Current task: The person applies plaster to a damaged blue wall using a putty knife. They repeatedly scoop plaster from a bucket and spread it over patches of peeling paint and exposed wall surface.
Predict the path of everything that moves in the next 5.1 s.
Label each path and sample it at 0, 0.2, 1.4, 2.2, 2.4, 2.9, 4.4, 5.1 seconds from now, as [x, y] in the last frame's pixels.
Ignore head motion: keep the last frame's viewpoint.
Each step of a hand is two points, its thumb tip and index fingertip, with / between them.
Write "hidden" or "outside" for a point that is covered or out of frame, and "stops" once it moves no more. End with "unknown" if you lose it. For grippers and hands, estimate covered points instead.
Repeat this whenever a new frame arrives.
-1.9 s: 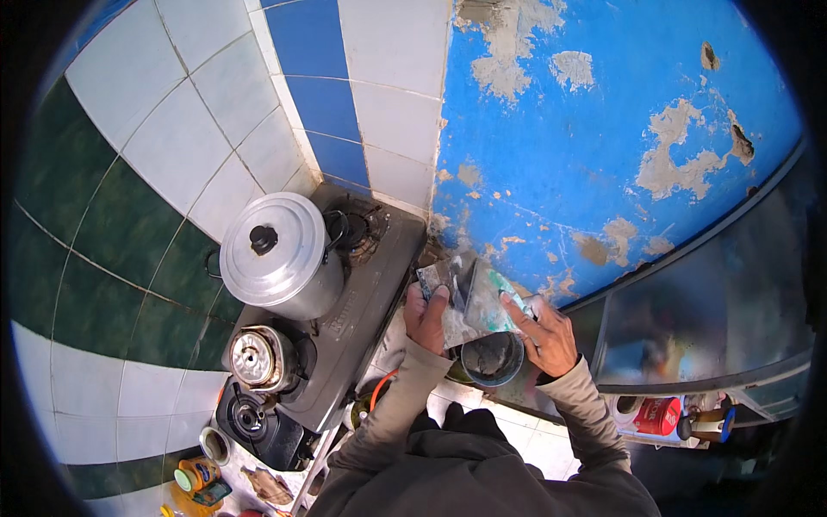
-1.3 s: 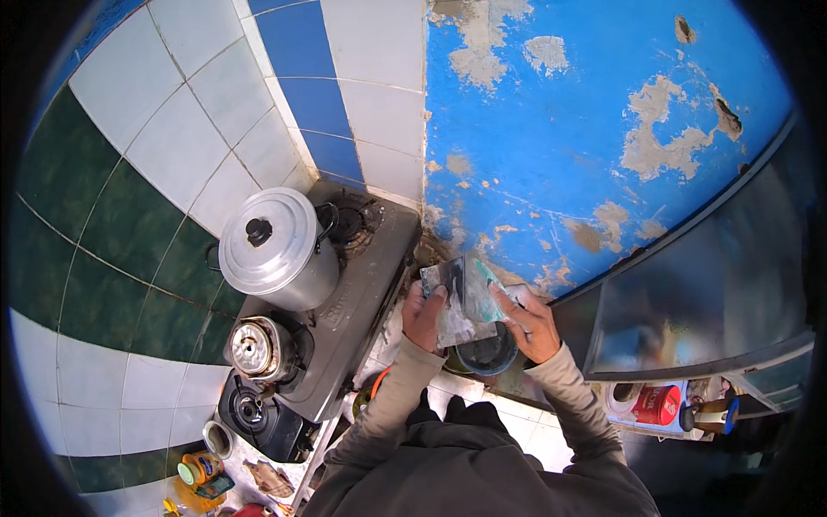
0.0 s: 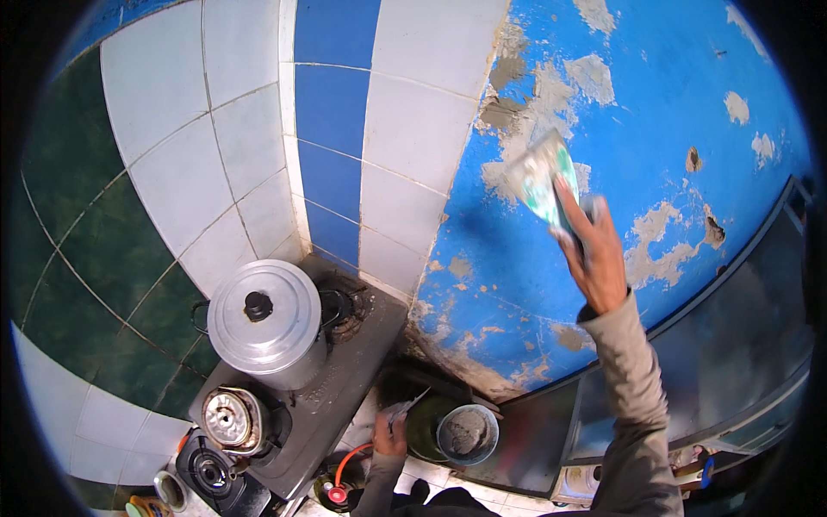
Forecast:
green putty knife: [553, 194] [537, 154] [524, 134] [535, 110] [536, 99] [527, 111] [552, 137] [495, 423]
wide rectangular metal scraper: [406, 407] [398, 427] [376, 426] [375, 428] [370, 428] [371, 427] [370, 433] [409, 446]
left hand: [401, 418]/[396, 412] [396, 434]/[392, 429] [373, 434]/[366, 437] [371, 435]/[365, 434] [368, 435]/[361, 435] [371, 433]/[364, 433] [365, 445]/[357, 439] [403, 431]/[403, 425]
right hand: [564, 231]/[563, 182] [560, 187]/[537, 150] [561, 157]/[525, 127] [568, 138]/[536, 105] [570, 127]/[536, 95] [563, 142]/[526, 107] [569, 175]/[551, 130] [502, 426]/[504, 427]

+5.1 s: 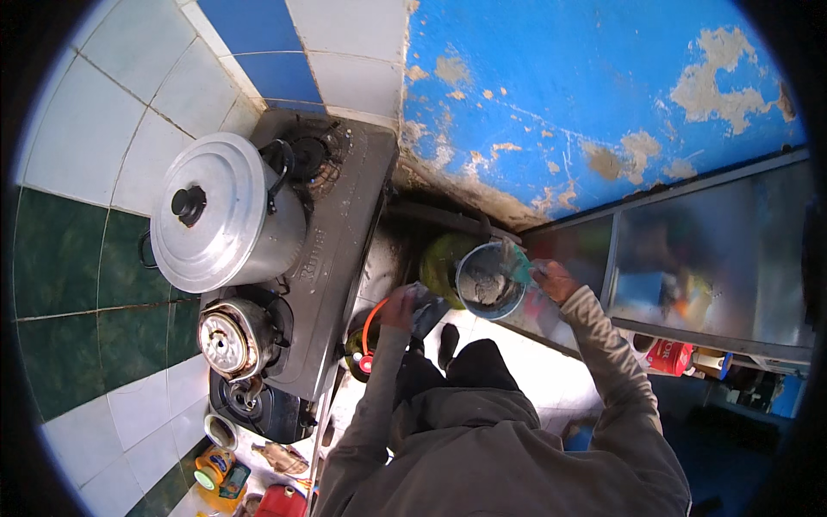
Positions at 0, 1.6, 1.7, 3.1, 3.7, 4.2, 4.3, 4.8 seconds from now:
green putty knife: [521, 268] [487, 281] [488, 281] [566, 298] [583, 282] [601, 290] [596, 287] [601, 262]
wide rectangular metal scraper: [424, 310] [446, 323] [446, 323] [507, 290] [531, 292] [512, 274] [513, 272] [469, 249]
left hand: [414, 293]/[413, 284] [450, 297]/[445, 277] [449, 296]/[442, 279] [484, 276]/[487, 270] [504, 286]/[502, 270] [496, 270]/[487, 271] [498, 268]/[488, 269] [441, 255]/[430, 241]
right hand: [530, 272]/[531, 272] [495, 286]/[496, 286] [497, 288]/[497, 285] [607, 324]/[595, 298] [599, 316]/[595, 289] [620, 328]/[616, 293] [620, 323]/[610, 289] [621, 286]/[612, 262]

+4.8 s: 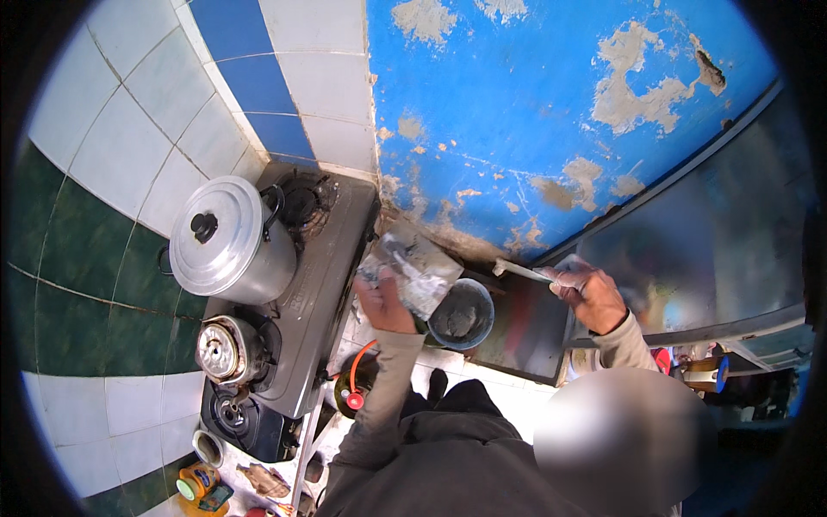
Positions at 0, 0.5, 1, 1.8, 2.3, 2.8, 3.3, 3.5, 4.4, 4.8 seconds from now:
green putty knife: [532, 274] [516, 227] outside outside outside outside outside outside outside [408, 14]
wide rectangular metal scraper: [412, 269] [380, 293] [371, 309] [362, 304] [364, 303] [362, 308] [354, 310] [352, 312] stops
left hand: [387, 273]/[381, 264] [356, 300]/[354, 292] [352, 315]/[353, 311] [344, 310]/[344, 306] [342, 311]/[344, 308] [342, 315]/[340, 311] [335, 317]/[337, 315] [333, 317]/[335, 315] stops
right hand: [555, 293]/[544, 273] [545, 241]/[518, 229] [473, 12]/outside outside outside outside [399, 7]/outside [400, 27]/outside [399, 10]/outside [400, 44]/[400, 6]

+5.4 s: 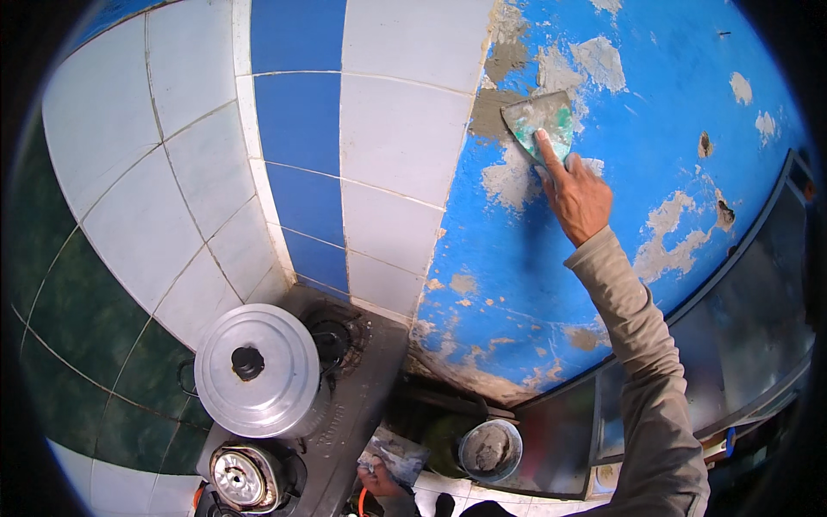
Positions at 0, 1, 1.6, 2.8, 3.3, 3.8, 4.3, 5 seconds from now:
green putty knife: [544, 137] [514, 187] [543, 149] [597, 122] [561, 129] [549, 126] [539, 70] [612, 75]
right hand: [551, 180]/[543, 137] [511, 223]/[513, 182] [540, 189]/[538, 147] [645, 130]/[602, 113] [610, 142]/[567, 120] [601, 151]/[561, 119] [585, 92]/[550, 69] [640, 115]/[618, 76]

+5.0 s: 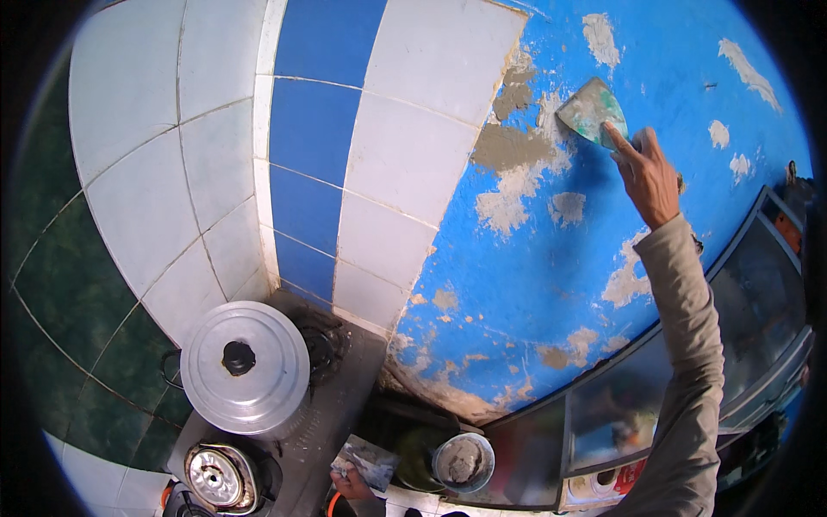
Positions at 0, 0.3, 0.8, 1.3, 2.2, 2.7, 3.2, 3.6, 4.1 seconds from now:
green putty knife: [602, 121] [558, 110] [520, 155] [538, 123] [485, 256] [471, 378] [507, 322] [534, 133] [526, 121]
wide rectangular metal scraper: [366, 463] [368, 461] [366, 461] [363, 462] [367, 461] [400, 417] [398, 420] [398, 437] [391, 439]
left hand: [346, 466]/[342, 461] [348, 464]/[342, 459] [346, 466]/[342, 460] [346, 467]/[342, 464] [359, 465]/[348, 458] [379, 416]/[379, 415] [374, 425]/[366, 414] [377, 437]/[373, 426] [372, 440]/[370, 432]
right hand: [622, 157]/[607, 123] [556, 145]/[556, 104] [516, 191]/[517, 151] [526, 157]/[533, 117] [488, 286]/[486, 250] [520, 390]/[480, 377] [552, 336]/[521, 316] [568, 164]/[538, 135] [561, 145]/[527, 120]

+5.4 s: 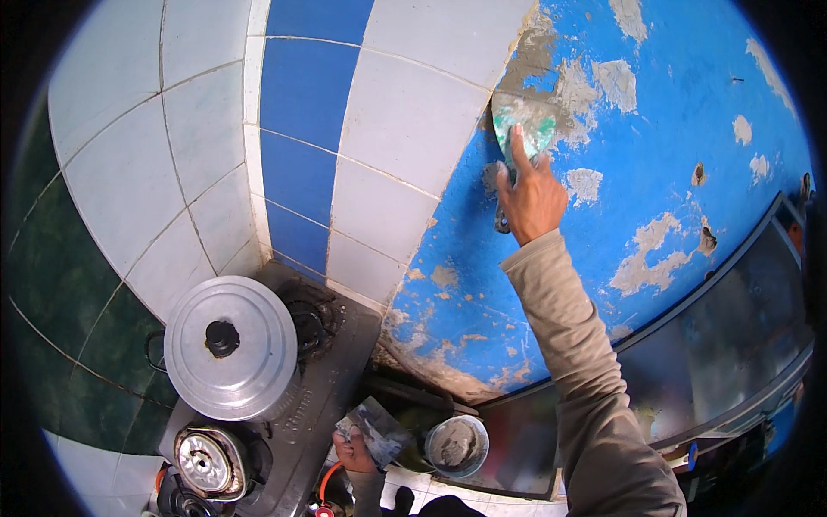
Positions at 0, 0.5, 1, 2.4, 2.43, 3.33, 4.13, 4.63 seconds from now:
green putty knife: [521, 136] [543, 125] [522, 133] [534, 146] [535, 145] [523, 252] [624, 377] [587, 421]
wide rectangular metal scraper: [373, 430] [366, 434] [372, 435] [367, 440] [367, 439] [369, 431] [463, 424] [552, 416]
left hand: [355, 432]/[353, 426] [349, 434]/[348, 429] [354, 434]/[353, 431] [349, 439]/[346, 435] [350, 438]/[346, 435] [355, 432]/[349, 421] [452, 418]/[440, 398] [545, 407]/[541, 388]
right hand: [506, 169]/[519, 127] [527, 163]/[546, 119] [505, 164]/[522, 123] [515, 182]/[536, 140] [517, 179]/[538, 137] [518, 290]/[525, 251] [645, 399]/[608, 395] [592, 437]/[604, 418]

